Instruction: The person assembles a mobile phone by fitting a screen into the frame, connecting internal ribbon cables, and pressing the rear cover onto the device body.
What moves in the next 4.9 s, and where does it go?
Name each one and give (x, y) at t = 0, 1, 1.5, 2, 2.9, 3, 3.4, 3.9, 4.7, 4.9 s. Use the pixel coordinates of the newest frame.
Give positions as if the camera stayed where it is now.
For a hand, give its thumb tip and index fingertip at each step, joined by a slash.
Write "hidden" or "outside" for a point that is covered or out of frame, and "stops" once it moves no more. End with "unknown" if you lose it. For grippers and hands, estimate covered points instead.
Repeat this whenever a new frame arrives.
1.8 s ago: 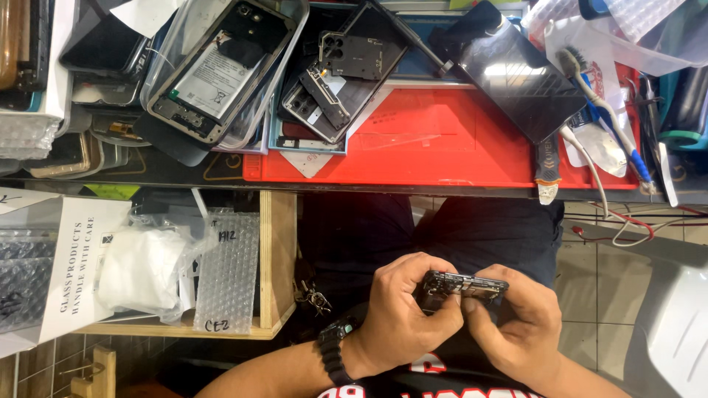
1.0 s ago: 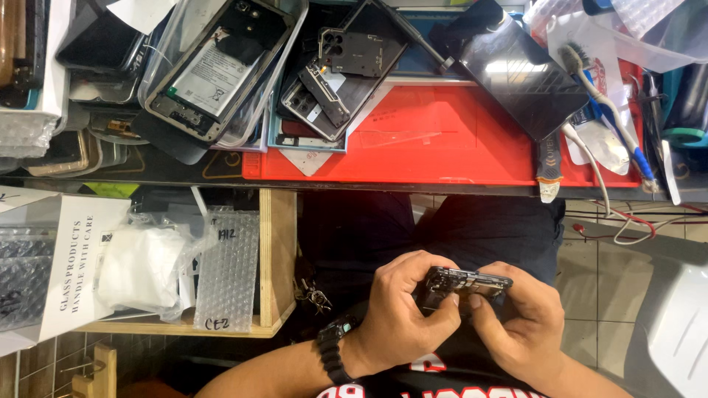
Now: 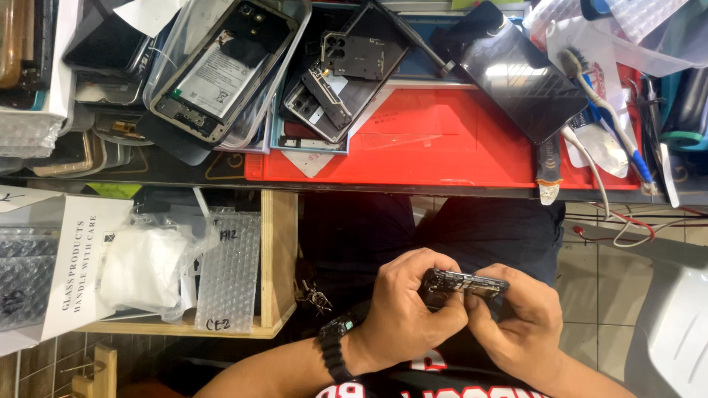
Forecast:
opened phone with battery and orange ribbon cable: (465, 285) (468, 273) (464, 271) (465, 266) (439, 247) (442, 249) (439, 293) (451, 301) (470, 329) (488, 300)
left hand: (460, 294)/(457, 283) (452, 288)/(456, 269) (447, 279)/(453, 275) (456, 270)/(454, 268) (439, 245)/(433, 232) (431, 255)/(425, 215) (405, 312)/(407, 256) (409, 316)/(401, 298) (425, 318)/(447, 316) (432, 305)/(439, 288)
right hand: (470, 295)/(470, 286) (466, 288)/(466, 277) (464, 290)/(465, 278) (472, 276)/(467, 266) (453, 272)/(463, 228) (461, 274)/(465, 230) (470, 296)/(449, 257) (472, 300)/(446, 263) (491, 315)/(442, 288) (551, 314)/(474, 273)

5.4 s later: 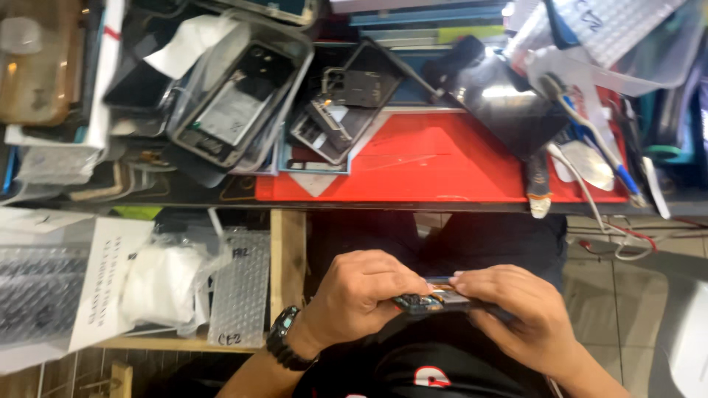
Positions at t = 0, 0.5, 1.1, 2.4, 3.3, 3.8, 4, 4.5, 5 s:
opened phone with battery and orange ribbon cable: (448, 296) (411, 184) (403, 172) (395, 187) stops
grey striped phone rear cover: (350, 108) (350, 108) (350, 108) (350, 108) (315, 124) (307, 122) (287, 88) (422, 94) (460, 138)
black motherboard cover plate: (354, 87) (354, 87) (345, 89) (329, 102) (243, 217) (306, 153) (305, 133) (296, 134) (297, 135)
left hand: (415, 300)/(424, 290) (277, 153)/(270, 138) (321, 76)/(313, 79) (298, 137)/(292, 88) (228, 234)/(227, 194) (292, 165)/(287, 142) (292, 153)/(280, 128) (309, 157)/(281, 124) (331, 96)/(310, 59)
right hand: (467, 305)/(459, 281) (449, 198)/(440, 190) (425, 212)/(423, 185) (332, 121)/(341, 96) (351, 137)/(291, 93) (336, 152)/(272, 78) (318, 127)/(259, 41) (422, 151)/(410, 41) (472, 187)/(473, 71)

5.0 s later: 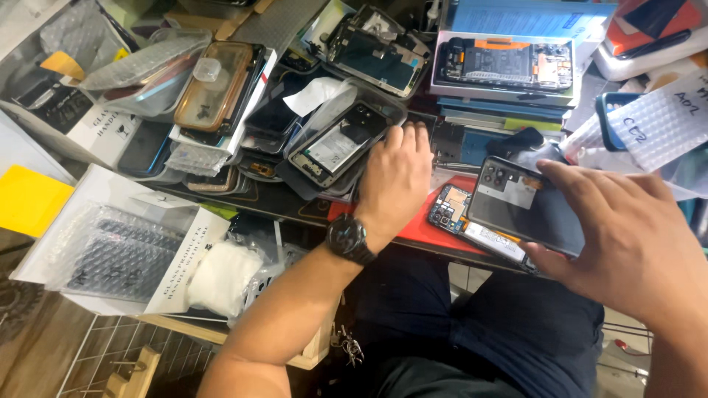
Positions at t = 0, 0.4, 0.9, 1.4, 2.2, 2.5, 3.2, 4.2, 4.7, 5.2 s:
opened phone with battery and orange ribbon cable: (485, 234) (485, 234) (485, 234) (485, 234) (470, 238) (476, 239) (476, 223) stops
grey striped phone rear cover: (529, 206) (539, 220) (538, 238) (512, 223) (486, 228) (489, 228) (499, 221) (504, 219) stops
left hand: (427, 155)/(417, 127) (432, 161)/(416, 162) (483, 216)/(486, 196) (466, 199)/(471, 188) (463, 234)/(461, 224) (467, 234)/(466, 226) (456, 233)/(459, 231) (445, 239)/(448, 230) (447, 239)/(458, 227) (446, 240)/(458, 230)
right hand: (532, 247)/(550, 159) (539, 262)/(562, 173) (537, 279)/(579, 202) (559, 257)/(542, 221) (523, 267)/(515, 237) (525, 268)/(519, 236) (504, 263)/(520, 236) (490, 265)/(472, 239) stops

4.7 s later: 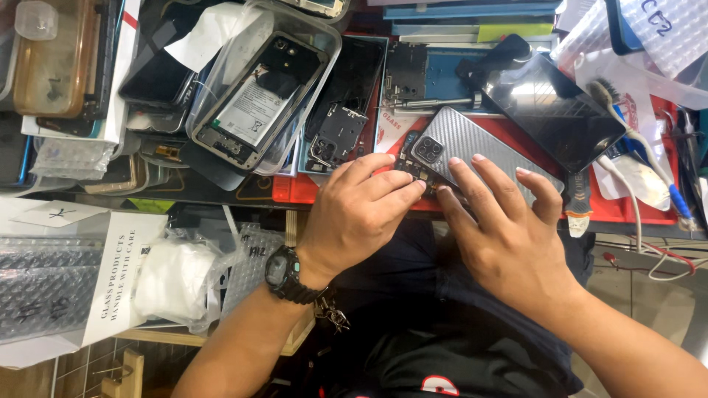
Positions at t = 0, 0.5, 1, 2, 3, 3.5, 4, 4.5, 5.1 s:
opened phone with battery and orange ribbon cable: (440, 181) (440, 181) (440, 181) (440, 181) (431, 201) (434, 224) (440, 226) (447, 218) (454, 211)
grey striped phone rear cover: (482, 160) (483, 160) (481, 161) (481, 161) (467, 168) (456, 180) (459, 184) (461, 179) (464, 175)
left hand: (410, 198)/(421, 182) (410, 200)/(422, 184) (408, 198)/(425, 183) (408, 199)/(424, 185) (413, 213)/(422, 188) (435, 200)/(439, 203) (433, 202)/(440, 206) (433, 199)/(439, 202) (430, 185)/(436, 190)
right hand: (465, 222)/(448, 191) (466, 223)/(449, 191) (469, 217)/(441, 186) (468, 218)/(444, 188) (466, 209)/(488, 136) (453, 222)/(472, 160) (466, 246)/(489, 148) (487, 255)/(520, 146) (505, 232)/(538, 139)

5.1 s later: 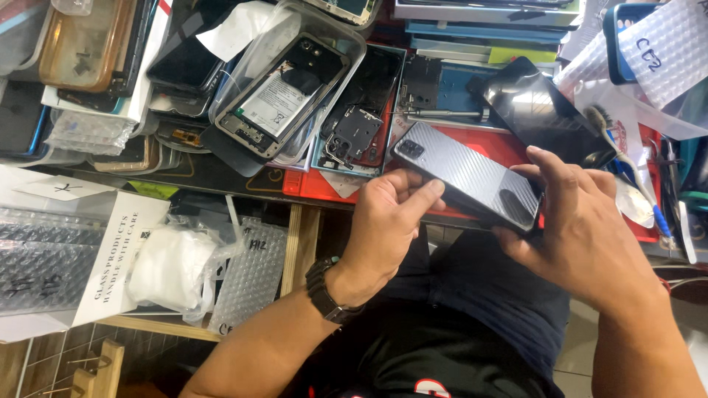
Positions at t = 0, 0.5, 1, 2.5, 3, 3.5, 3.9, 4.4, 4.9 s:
opened phone with battery and orange ribbon cable: (462, 205) (481, 171) (488, 153) stops
grey striped phone rear cover: (468, 177) (478, 142) (482, 128) (485, 127) stops
left hand: (438, 183)/(441, 189) (451, 144)/(457, 150) (458, 125)/(465, 132) (462, 127)/(467, 131) stops
right hand: (501, 233)/(537, 147) (517, 195)/(594, 173) (525, 181)/(588, 174) (527, 180)/(594, 164) (526, 182)/(594, 170) (526, 182)/(596, 166) (526, 182)/(597, 163) (526, 184)/(596, 165) (527, 178)/(596, 161)

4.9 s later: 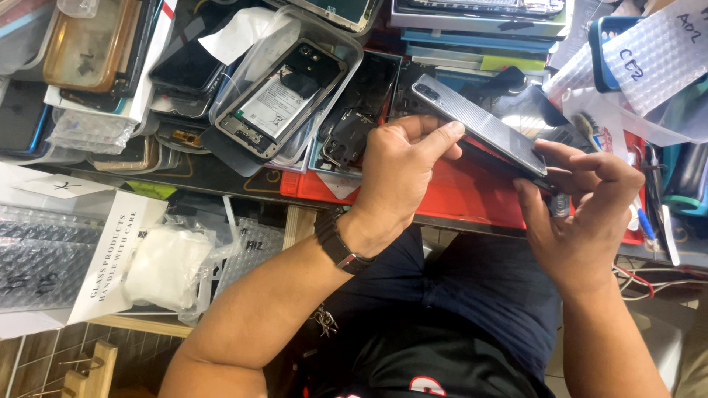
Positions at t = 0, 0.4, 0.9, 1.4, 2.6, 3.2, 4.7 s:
opened phone with battery and orange ribbon cable: (485, 156) (486, 151) (485, 151) (476, 146) (468, 238) (466, 244) (474, 234)
grey striped phone rear cover: (479, 126) (481, 120) (476, 118) (474, 114) (476, 206) (472, 214) (480, 204)
left hand: (458, 128)/(462, 133) (463, 117)/(466, 123) (460, 127)/(461, 122) (440, 137)/(442, 114) (408, 245)/(411, 227) (404, 255)/(424, 217) (416, 230)/(437, 216)
right hand: (519, 178)/(583, 161) (521, 169)/(570, 142) (534, 151)/(536, 136) (532, 150)/(536, 138) (545, 232)/(553, 231) (542, 238)/(552, 238) (553, 220)/(565, 219)

